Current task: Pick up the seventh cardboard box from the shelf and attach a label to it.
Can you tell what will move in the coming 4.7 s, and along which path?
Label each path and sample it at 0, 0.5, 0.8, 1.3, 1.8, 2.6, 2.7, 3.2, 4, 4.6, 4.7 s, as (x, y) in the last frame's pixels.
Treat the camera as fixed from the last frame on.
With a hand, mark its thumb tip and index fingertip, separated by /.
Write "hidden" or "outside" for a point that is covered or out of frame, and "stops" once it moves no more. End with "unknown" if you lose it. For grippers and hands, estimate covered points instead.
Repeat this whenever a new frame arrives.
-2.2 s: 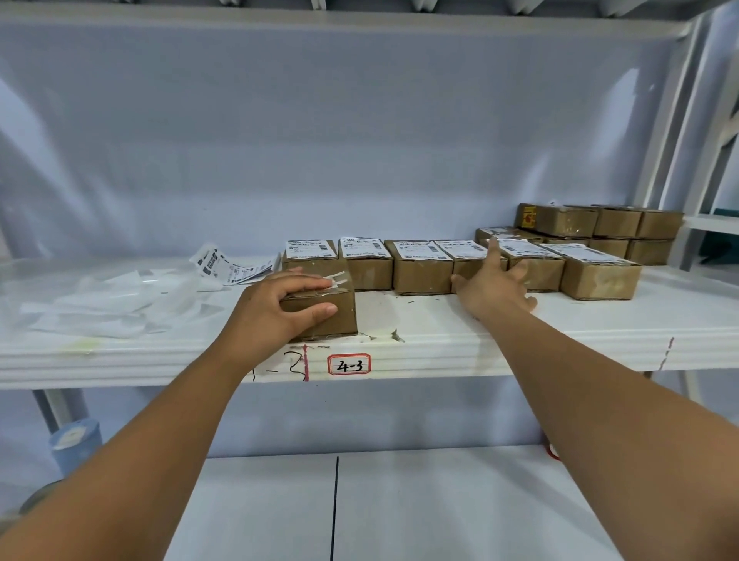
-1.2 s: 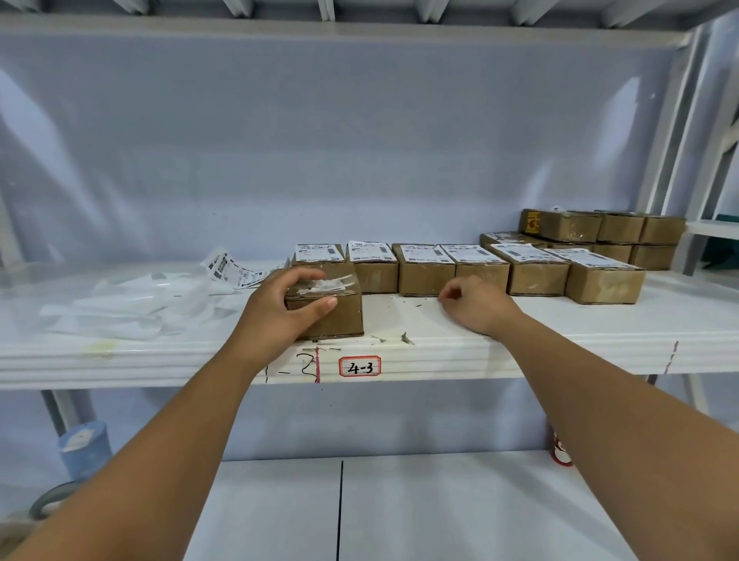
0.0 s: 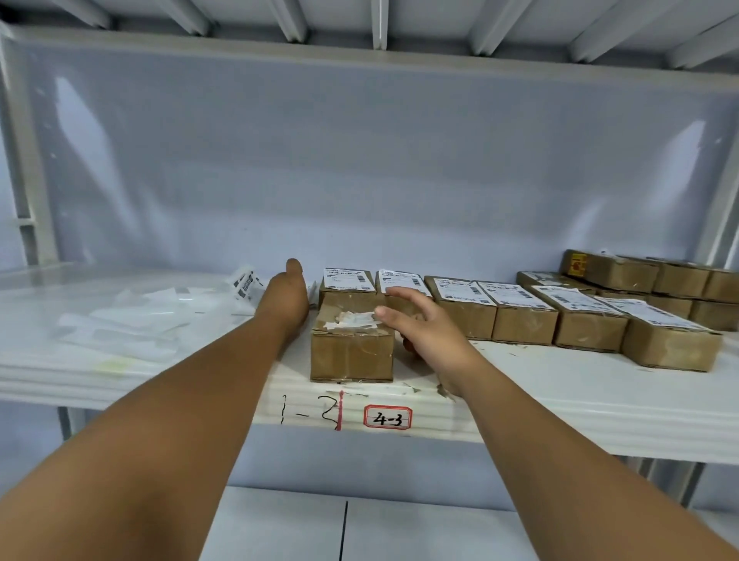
curled strip of printed labels: (249, 287) (249, 287) (249, 289) (247, 292) (250, 294) (253, 294) (253, 294) (254, 293) (301, 274) (303, 279) (304, 279)
left hand: (299, 295)/(293, 272) (289, 298)/(283, 299) (289, 297)/(278, 299) (298, 285)/(292, 285) (312, 299)/(319, 280) (299, 301)/(299, 291) (303, 301)/(303, 300) (308, 297)/(301, 290) (289, 264)/(291, 249) (271, 265)/(294, 249) (271, 264)/(294, 253)
right hand: (374, 304)/(381, 287) (381, 301)/(381, 300) (379, 302)/(381, 302) (379, 303)/(381, 306) (379, 303)/(381, 307) (380, 305)/(380, 308) (379, 305)/(380, 309) (374, 274)/(365, 263) (297, 245)/(293, 238) (312, 248)/(314, 248) (313, 256)/(313, 251)

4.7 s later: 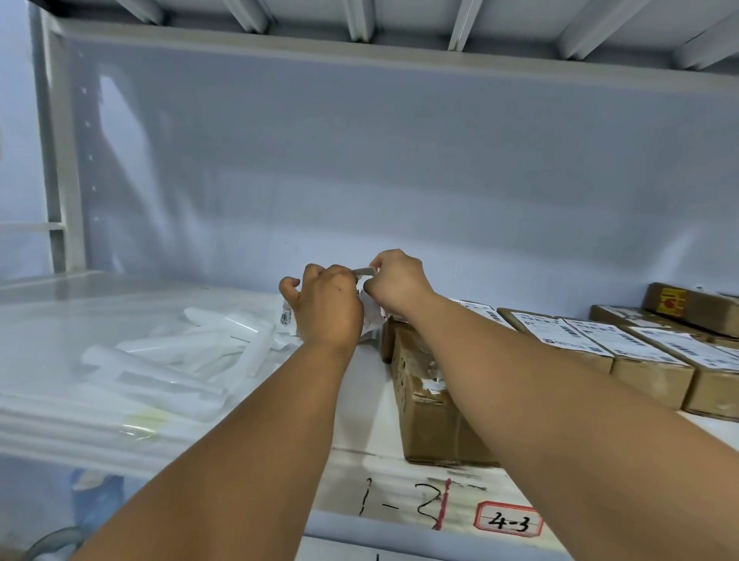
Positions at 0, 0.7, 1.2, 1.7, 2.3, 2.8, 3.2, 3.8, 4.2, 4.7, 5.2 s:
small taped cardboard box: (436, 411) (436, 411) (436, 411) (436, 411) (436, 411) (436, 411) (436, 411) (481, 438) (516, 454) (511, 447) (454, 407)
white shipping label: hidden (353, 272) (325, 246) (262, 215) (244, 187) (302, 223) (307, 232) (407, 242) (413, 239) (494, 303) (543, 324)
curled strip of printed labels: (369, 310) (355, 307) (358, 301) (353, 282) (361, 281) (358, 324) (356, 323) (331, 325) stops
left hand: (329, 289)/(353, 276) (309, 291)/(334, 275) (289, 289)/(311, 268) (278, 262)/(243, 205) (268, 257)/(236, 192) (333, 268)/(315, 225) (320, 285)/(322, 238) (414, 283)/(423, 273) (561, 429)/(535, 407) (567, 406)/(534, 416) (452, 399)/(455, 364)
right hand: (377, 281)/(374, 274) (384, 276)/(369, 255) (398, 283)/(393, 258) (406, 288)/(405, 276) (415, 281)/(413, 266) (348, 281)/(359, 274) (356, 257)/(349, 261) (430, 243)/(426, 239) (452, 238)/(455, 235) (552, 307)/(552, 293) (611, 339)/(605, 326)

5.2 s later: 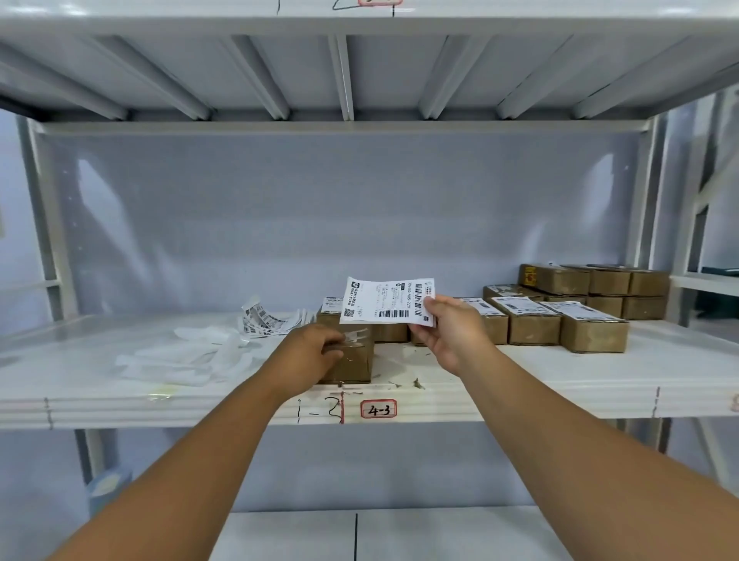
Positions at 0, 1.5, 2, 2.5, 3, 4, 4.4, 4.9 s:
small taped cardboard box: (349, 356) (331, 354) stops
white shipping label: (388, 301) (369, 290) (394, 294) (350, 244) (331, 284) (334, 300) (345, 303) (341, 306)
white label backing sheet: hidden (351, 295) (311, 299) (209, 306) (198, 331) hidden hidden hidden
left hand: (340, 349)/(346, 331) (351, 310)/(349, 305) (276, 321)/(275, 320) (218, 343)/(218, 326) (224, 351)/(225, 325) (316, 316)/(326, 299) (320, 311)/(328, 296) (314, 313)/(322, 306)
right hand: (423, 303)/(419, 297) (386, 282)/(380, 292) (443, 300)/(434, 297) (367, 267)/(356, 265) (353, 295)/(346, 295) (351, 304)/(345, 303) (363, 307)/(349, 299) (353, 313)/(344, 306)

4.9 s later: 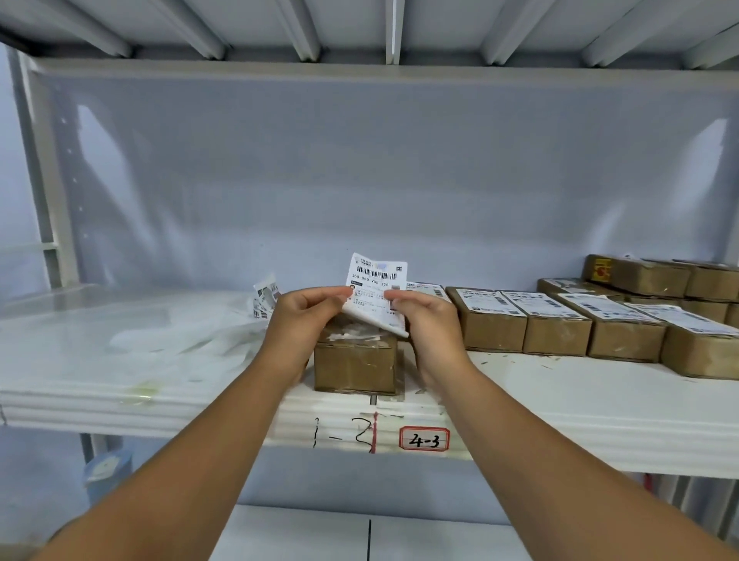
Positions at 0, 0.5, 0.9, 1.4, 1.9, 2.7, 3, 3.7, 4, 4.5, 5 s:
small taped cardboard box: (357, 359) (357, 359) (357, 359) (357, 359) (357, 359) (367, 366) (369, 360) (376, 370) stops
white shipping label: (376, 294) (367, 286) (369, 296) (372, 298) (373, 289) (386, 280) (408, 267) (380, 295) stops
left hand: (341, 300)/(352, 292) (329, 297)/(345, 291) (335, 309)/(350, 294) (331, 318)/(353, 299) (329, 304)/(353, 299) (381, 326)/(362, 265) (391, 351)/(350, 260) (367, 316)/(365, 298) (355, 311)/(358, 314) (346, 324)/(351, 325) (347, 316)/(354, 322)
right hand: (391, 304)/(380, 293) (382, 305)/(375, 290) (377, 318)/(378, 294) (389, 313)/(380, 292) (395, 312)/(382, 290) (405, 301)/(399, 283) (415, 299)/(415, 281) (395, 314)/(388, 301) stops

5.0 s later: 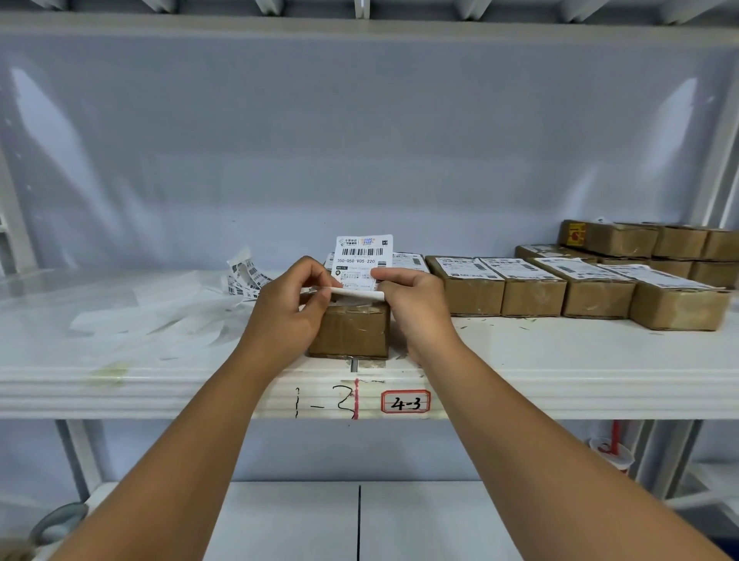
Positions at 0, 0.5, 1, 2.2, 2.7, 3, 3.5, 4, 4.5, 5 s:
white shipping label: (361, 267) (362, 266) (361, 266) (359, 269) (360, 272) (356, 284) (357, 287) (372, 296) (368, 292) (375, 301)
left hand: (324, 286)/(332, 291) (325, 294)/(330, 300) (322, 299)/(330, 302) (356, 307)/(349, 307) (364, 324)/(375, 305) (365, 322)/(372, 307) (366, 326)/(371, 307) (362, 284)/(372, 300) (372, 295)/(354, 315) (377, 290)/(376, 274)

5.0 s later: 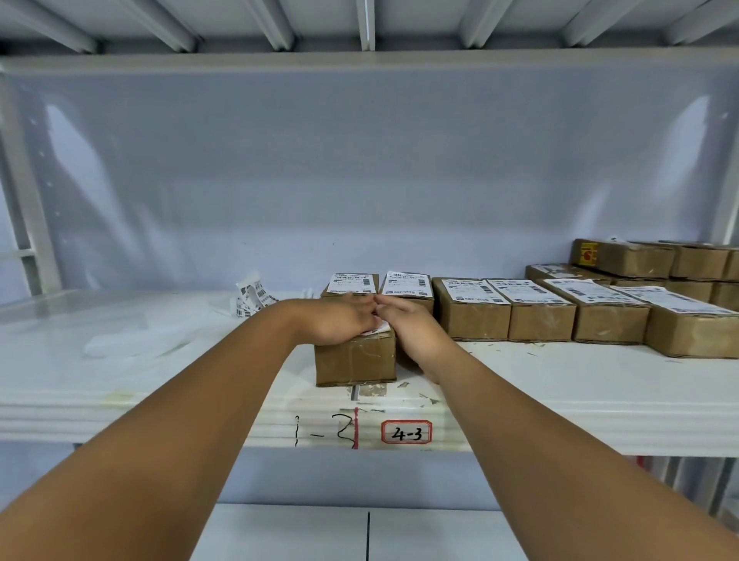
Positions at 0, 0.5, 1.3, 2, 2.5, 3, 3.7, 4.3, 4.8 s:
small taped cardboard box: (356, 352) (345, 355) (345, 353) (350, 340) (350, 339) (348, 337) (308, 336) stops
white shipping label: (379, 325) (363, 311) (356, 313) (353, 315) (348, 314) (347, 313) (321, 312) (321, 312) hidden
left hand: (380, 315)/(380, 298) (388, 328)/(374, 306) (383, 327)/(366, 329) (354, 339)/(344, 322) (353, 319)/(340, 294) (355, 334)/(338, 294) (516, 286)/(525, 267) (606, 248)/(602, 249) (576, 263)/(573, 270)
right hand: (375, 308)/(368, 296) (362, 313)/(360, 299) (363, 298)/(361, 297) (371, 299)/(369, 310) (400, 313)/(398, 302) (434, 311)/(422, 309) (567, 277)/(554, 260) (631, 262)/(638, 241) (605, 260)/(622, 252)

